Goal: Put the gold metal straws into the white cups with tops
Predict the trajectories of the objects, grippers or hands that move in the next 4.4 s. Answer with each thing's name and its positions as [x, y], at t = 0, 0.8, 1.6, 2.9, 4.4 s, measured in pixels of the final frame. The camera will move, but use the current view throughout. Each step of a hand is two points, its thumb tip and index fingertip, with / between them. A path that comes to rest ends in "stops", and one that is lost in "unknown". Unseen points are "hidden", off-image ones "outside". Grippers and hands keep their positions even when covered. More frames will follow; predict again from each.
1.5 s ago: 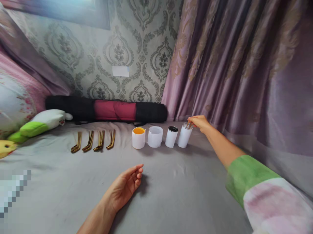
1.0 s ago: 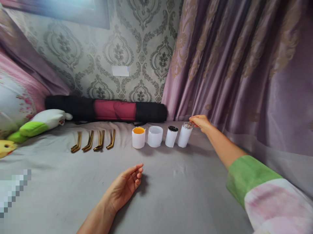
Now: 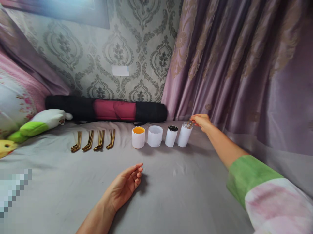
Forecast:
left hand: [139, 168]/[142, 165] [139, 168]/[141, 165] [137, 166]/[140, 164] [132, 158]/[132, 158] [110, 142]/[109, 141]
right hand: [191, 119]/[191, 117] [198, 116]/[197, 117] [185, 127]/[183, 129] [155, 155]/[154, 160] [155, 156]/[154, 161]

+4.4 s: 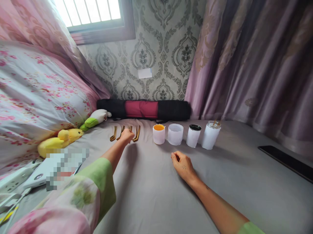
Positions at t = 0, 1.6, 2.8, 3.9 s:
gold metal straw: hidden hidden [137, 129] [142, 133]
left hand: [135, 136]/[135, 136] [137, 138]/[136, 137] [139, 134]/[139, 134] [148, 141]/[148, 138]

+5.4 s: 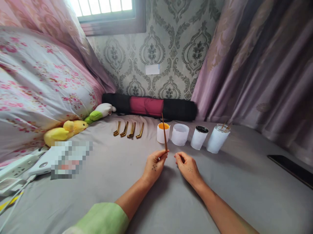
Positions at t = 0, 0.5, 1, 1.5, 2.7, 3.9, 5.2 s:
gold metal straw: [165, 134] [171, 135] [174, 138] [179, 141] [185, 149] [189, 151] [187, 158]
left hand: [167, 155]/[170, 150] [168, 157]/[173, 153] [168, 159]/[172, 156] [168, 160]/[172, 158] [168, 162]/[171, 162] [174, 166]/[175, 162] [172, 168]/[175, 165]
right hand: [177, 155]/[174, 157] [178, 154]/[175, 155] [177, 157]/[175, 153] [177, 156]/[174, 153] [175, 155]/[176, 154] [180, 156]/[179, 156] [193, 153]/[191, 153]

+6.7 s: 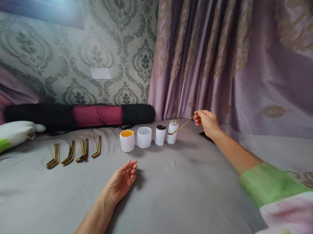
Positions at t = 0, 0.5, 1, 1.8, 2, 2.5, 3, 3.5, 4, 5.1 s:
gold metal straw: [182, 125] [190, 111] [185, 112] [179, 119] [178, 120] [176, 121] [174, 120] stops
left hand: [133, 163]/[136, 162] [133, 163]/[136, 161] [133, 164]/[136, 162] [134, 163]/[136, 161] [134, 163]/[136, 161] [133, 163]/[136, 161] [134, 163]/[136, 161] [133, 163]/[136, 161] [134, 163]/[136, 161] [129, 159]/[130, 157]
right hand: [197, 112]/[195, 114] [205, 93]/[202, 98] [196, 96]/[193, 99] [183, 109]/[181, 111] [181, 113]/[179, 115] [180, 118]/[178, 119] [179, 118]/[177, 118] [181, 119]/[180, 119] [176, 139]/[174, 139] [147, 152]/[145, 158]

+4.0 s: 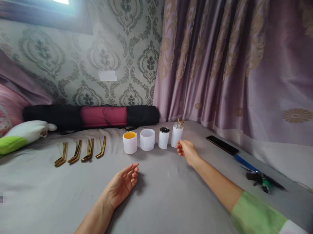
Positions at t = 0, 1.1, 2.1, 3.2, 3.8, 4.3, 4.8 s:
left hand: [134, 167]/[137, 164] [130, 162]/[131, 161] [103, 153]/[103, 154] [102, 152]/[102, 151] [102, 153]/[102, 151] [101, 155]/[103, 155] [101, 155]/[102, 154]
right hand: [179, 143]/[177, 143] [149, 155]/[147, 162] stops

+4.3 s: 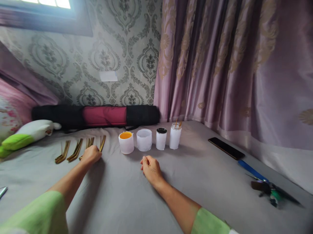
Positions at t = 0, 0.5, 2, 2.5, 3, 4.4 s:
gold metal straw: hidden hidden hidden hidden [101, 145] [116, 154]
left hand: [99, 154]/[100, 154] [98, 153]/[100, 152] [98, 152]/[99, 151] [101, 150]/[100, 150] [106, 150]/[106, 149] [126, 163]/[127, 156]

